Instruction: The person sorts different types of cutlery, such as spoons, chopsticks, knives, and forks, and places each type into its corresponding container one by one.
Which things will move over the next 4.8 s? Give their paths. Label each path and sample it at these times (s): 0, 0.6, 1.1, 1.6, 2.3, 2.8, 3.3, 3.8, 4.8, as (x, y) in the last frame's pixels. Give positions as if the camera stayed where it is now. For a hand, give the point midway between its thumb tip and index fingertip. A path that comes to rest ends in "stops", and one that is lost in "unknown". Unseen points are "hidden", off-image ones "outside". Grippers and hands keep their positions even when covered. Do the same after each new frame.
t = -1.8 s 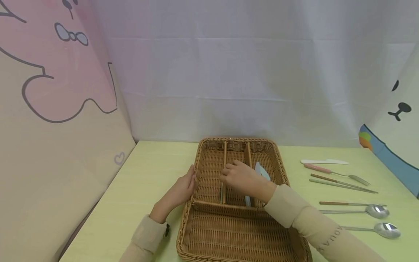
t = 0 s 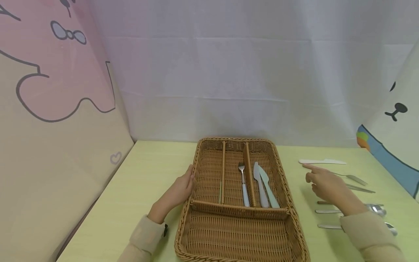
brown-handled metal chopstick: (323, 203) (323, 203) (348, 203) (349, 202) (342, 198) (334, 190) (325, 180) (307, 170) (264, 166)
right hand: (310, 185) (324, 199) (325, 203) (323, 201) (318, 197) (315, 191) (304, 184) (284, 178) (251, 181)

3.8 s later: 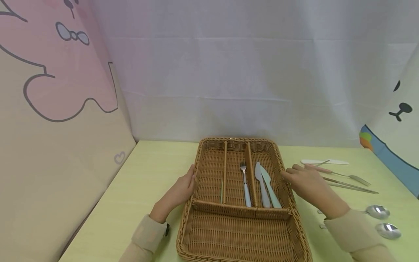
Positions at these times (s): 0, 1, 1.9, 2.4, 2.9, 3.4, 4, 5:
brown-handled metal chopstick: (306, 168) (266, 165) (241, 166) (228, 169) (218, 178) (219, 181) stops
right hand: (285, 178) (252, 181) (231, 184) (221, 190) (214, 194) stops

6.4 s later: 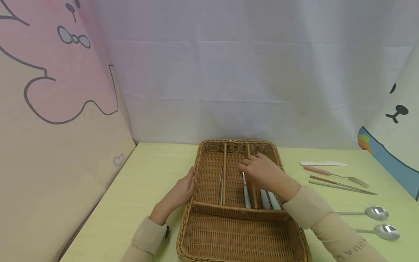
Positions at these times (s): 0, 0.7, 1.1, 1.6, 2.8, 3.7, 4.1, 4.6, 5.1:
green-handled metal chopstick: (341, 188) (341, 188) (341, 188) (341, 188) (342, 189) (340, 185) (332, 178) (314, 165) (295, 161)
right hand: (242, 172) (278, 166) (292, 168) (306, 176) (312, 182) (312, 181) (307, 176) (289, 168) (269, 168)

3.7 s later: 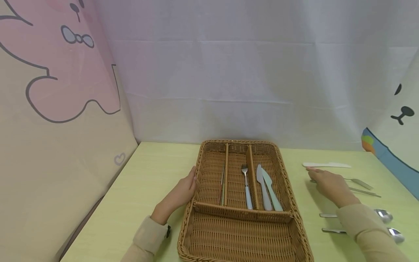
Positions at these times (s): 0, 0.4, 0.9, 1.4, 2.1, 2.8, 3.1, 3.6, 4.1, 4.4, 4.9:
green-handled metal chopstick: (343, 187) (335, 179) (316, 166) (297, 162) (261, 165) (234, 169) (227, 173) (220, 180) stops
right hand: (314, 183) (309, 177) (291, 169) (271, 169) (250, 180) (227, 188) (221, 194) (215, 198) (216, 196) (216, 198) (216, 200)

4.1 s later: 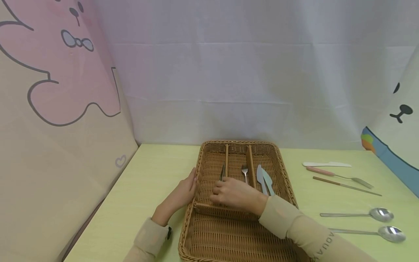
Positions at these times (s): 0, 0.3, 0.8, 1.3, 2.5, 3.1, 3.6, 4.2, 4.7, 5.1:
right hand: (216, 197) (216, 199) (216, 201) (218, 202) (236, 178) (264, 167) (289, 167) (306, 172) (310, 172) (312, 174)

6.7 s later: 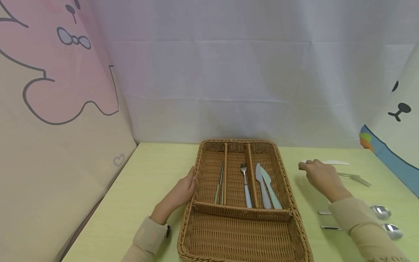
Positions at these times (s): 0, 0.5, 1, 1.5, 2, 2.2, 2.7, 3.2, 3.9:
brown-handled metal chopstick: (329, 172) (313, 161) (295, 157) (274, 159) (257, 162) (250, 163) (232, 170) (220, 179) (219, 182)
right hand: (303, 170) (291, 167) (275, 167) (257, 173) (243, 179) (237, 183) (224, 190) (216, 198) (214, 199)

